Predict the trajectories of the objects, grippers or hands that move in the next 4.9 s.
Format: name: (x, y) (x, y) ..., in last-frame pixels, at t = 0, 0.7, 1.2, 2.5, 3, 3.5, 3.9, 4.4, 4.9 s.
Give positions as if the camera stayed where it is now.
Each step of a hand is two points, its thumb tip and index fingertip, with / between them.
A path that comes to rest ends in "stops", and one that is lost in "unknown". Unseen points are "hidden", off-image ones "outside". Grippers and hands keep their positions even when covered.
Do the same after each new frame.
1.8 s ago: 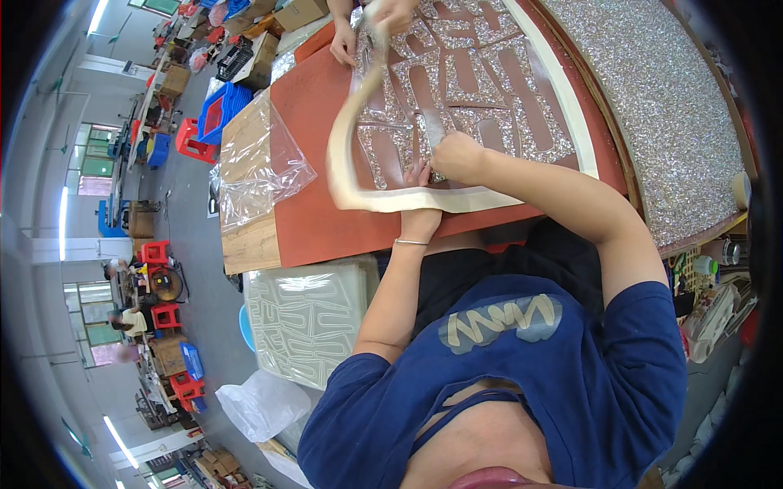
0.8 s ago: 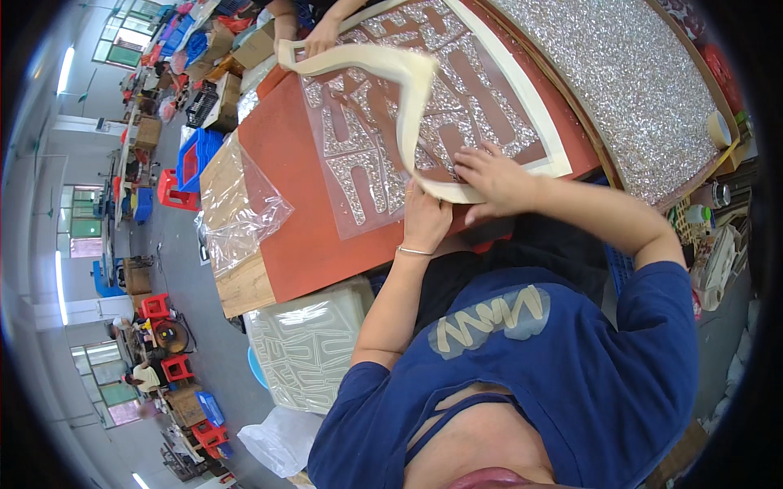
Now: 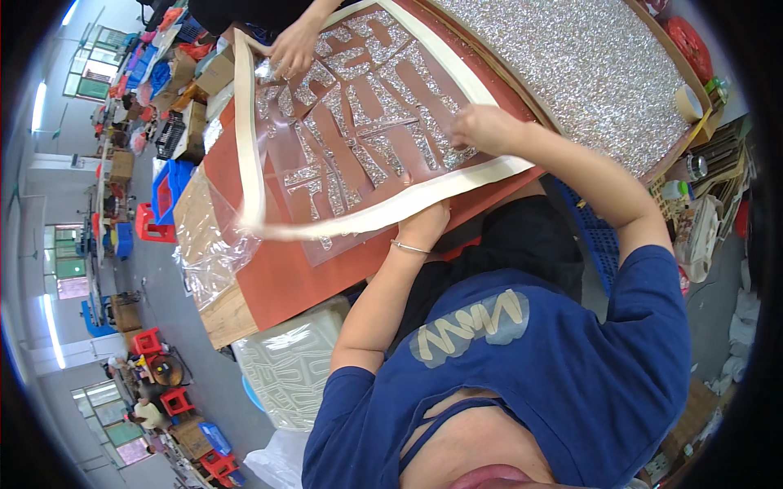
brown cut-out stencil with cream tape border: (361, 120) (392, 123) (376, 122) (377, 68) (346, 59) (341, 35) outside (364, 87) (439, 1)
clear film with rhinestone patterns: (361, 132) (361, 132) (361, 132) (325, 159) (344, 165) (332, 158) stops
left hand: (450, 191)/(446, 180) (481, 186)/(471, 172) (506, 200)/(484, 162) (519, 206)/(475, 166) (495, 171)/(479, 155) (495, 174)/(468, 113) (493, 171)/(467, 112) (500, 137)/(469, 89) (505, 141)/(478, 86)
right hand: (456, 148)/(461, 143) (471, 123)/(471, 120) (502, 118)/(494, 114) outside outside outside unknown

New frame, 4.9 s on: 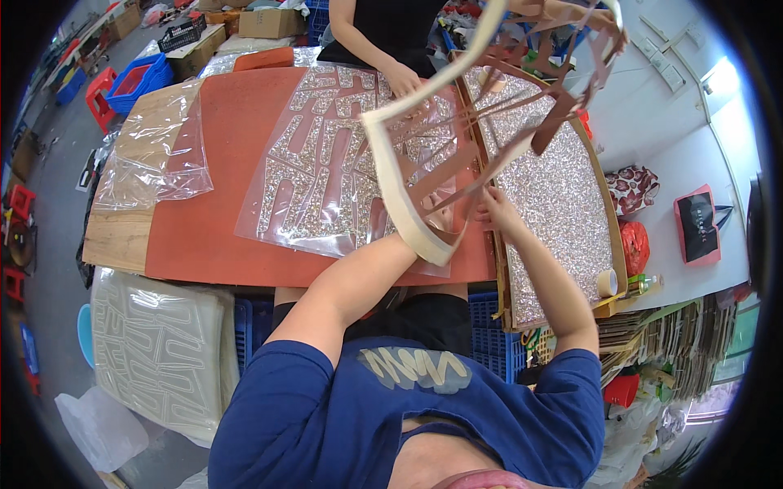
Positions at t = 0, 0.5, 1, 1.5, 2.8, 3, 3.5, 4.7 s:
brown cut-out stencil with cream tape border: (489, 122) (535, 142) (540, 184) stops
left hand: (457, 246)/(463, 196) (436, 263)/(443, 207) (450, 254)/(448, 200) (393, 142)/(385, 136) (259, 201)/(243, 188) (258, 199)/(242, 188) unknown
right hand: (480, 188)/(485, 190) (588, 220)/(584, 216) (491, 266)/(488, 253) (461, 263)/(460, 255) (502, 265)/(501, 259) (423, 269)/(420, 259) (387, 267)/(382, 256) (408, 266)/(409, 260)

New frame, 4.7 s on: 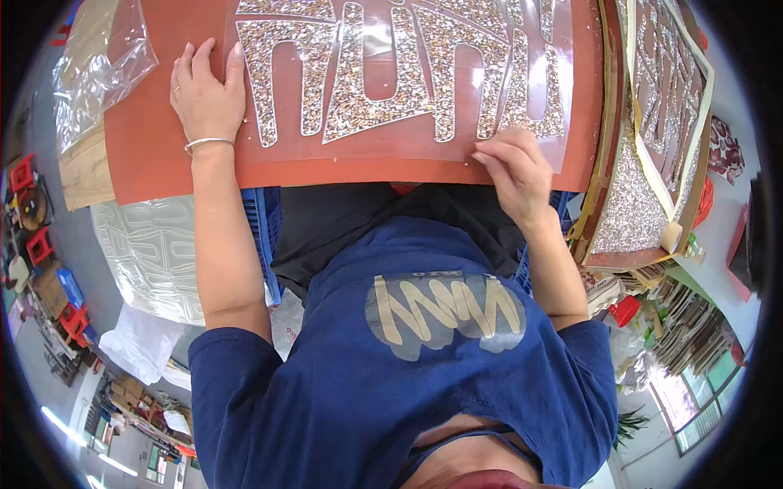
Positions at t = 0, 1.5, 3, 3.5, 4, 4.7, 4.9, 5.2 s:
left hand: (240, 52)/(211, 39) (245, 50)/(214, 40) (314, 99)/(292, 72) (332, 98)/(302, 71) (332, 105)/(307, 78) (355, 131)/(353, 115) (352, 123)/(347, 98) (349, 115)/(328, 85)
right hand: (481, 155)/(486, 146) (416, 138)/(417, 127) (618, 192)/(622, 186) (479, 95)/(474, 84) (333, 71)/(318, 55) (326, 31)/(339, 20) unknown

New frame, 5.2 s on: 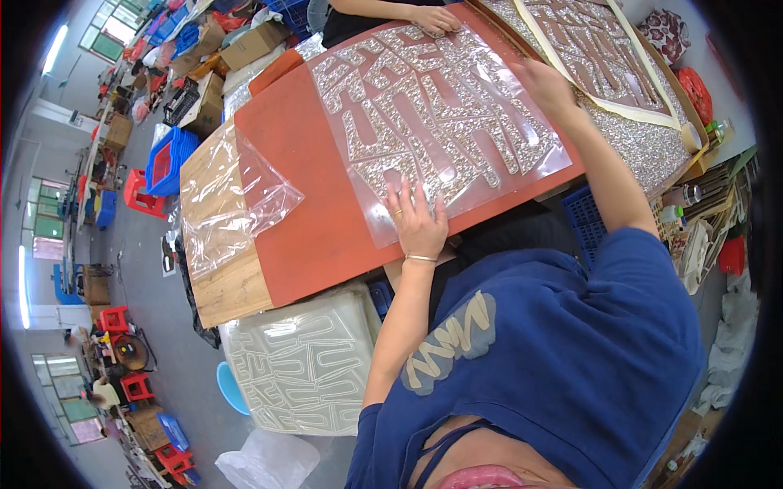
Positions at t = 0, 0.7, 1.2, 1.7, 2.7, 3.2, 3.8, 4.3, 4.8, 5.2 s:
left hand: (438, 199)/(419, 186) (397, 214)/(386, 203) (400, 214)/(375, 200) (412, 208)/(388, 192) (415, 211)/(413, 200) (420, 208)/(418, 203) (422, 207)/(420, 202) (424, 206)/(422, 200) (368, 166)/(363, 162) (459, 139)/(441, 123)
right hand: (519, 69)/(523, 73) (607, 127)/(608, 125) (650, 109)/(653, 107) (656, 109)/(655, 103) (510, 117)/(506, 109) (449, 120)/(445, 120) (450, 118)/(444, 117) (444, 124)/(441, 121) (608, 132)/(609, 133) (564, 110)/(564, 106)

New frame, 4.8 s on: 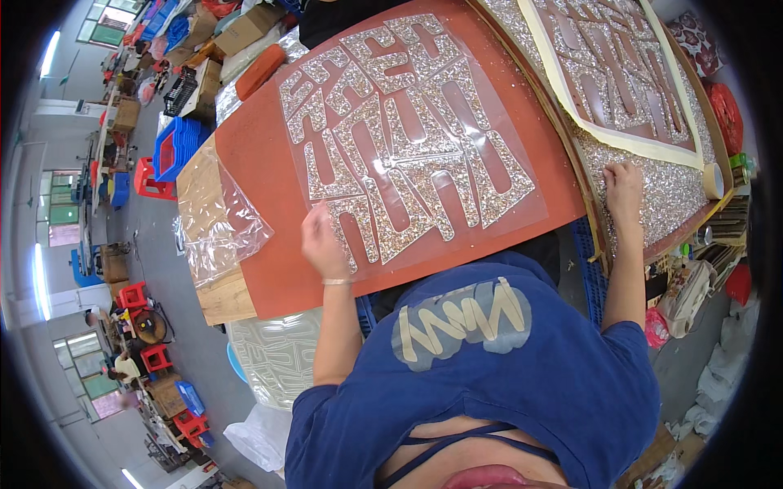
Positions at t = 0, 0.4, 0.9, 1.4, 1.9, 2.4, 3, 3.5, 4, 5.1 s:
left hand: (325, 212)/(323, 204) (427, 173)/(409, 153) (430, 174)/(421, 155) (427, 178)/(420, 155) (448, 186)/(422, 154) (452, 180)/(429, 143) (470, 193)/(445, 149) (411, 155)/(396, 134) (322, 224)/(317, 220) (411, 141)/(391, 122)
right hand: (610, 170)/(612, 170) (555, 147)/(556, 141) (436, 159)/(432, 154) (428, 174)/(428, 165) (613, 179)/(615, 178) (623, 177)/(625, 175) (615, 176)/(618, 177) (633, 174)/(635, 173) (622, 172)/(624, 175) (616, 168)/(618, 167)

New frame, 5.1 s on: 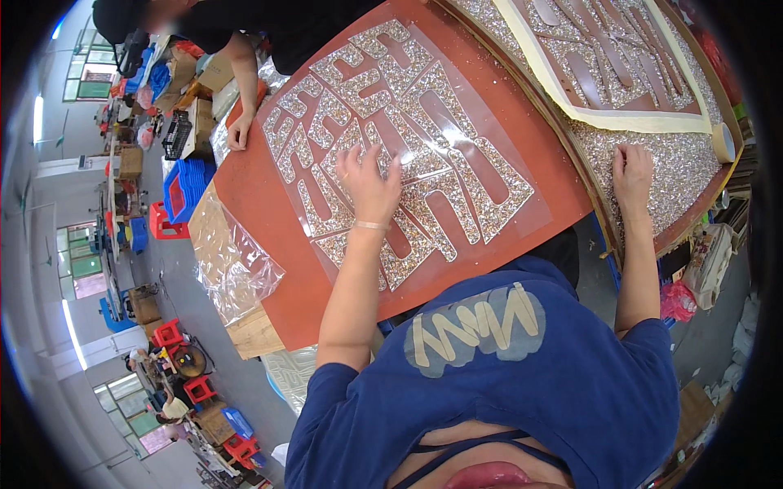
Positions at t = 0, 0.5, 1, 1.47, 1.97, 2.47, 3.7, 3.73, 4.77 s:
left hand: (399, 163)/(375, 146) (438, 110)/(394, 91) (402, 93)/(396, 91) (411, 79)/(408, 72) (421, 76)/(413, 70) (390, 56)/(407, 36) (388, 57)/(400, 42) (388, 58)/(401, 42) (312, 249)/(306, 249)
right hand: (621, 151)/(623, 150) (619, 155)/(619, 151) (614, 158)/(615, 154) stops

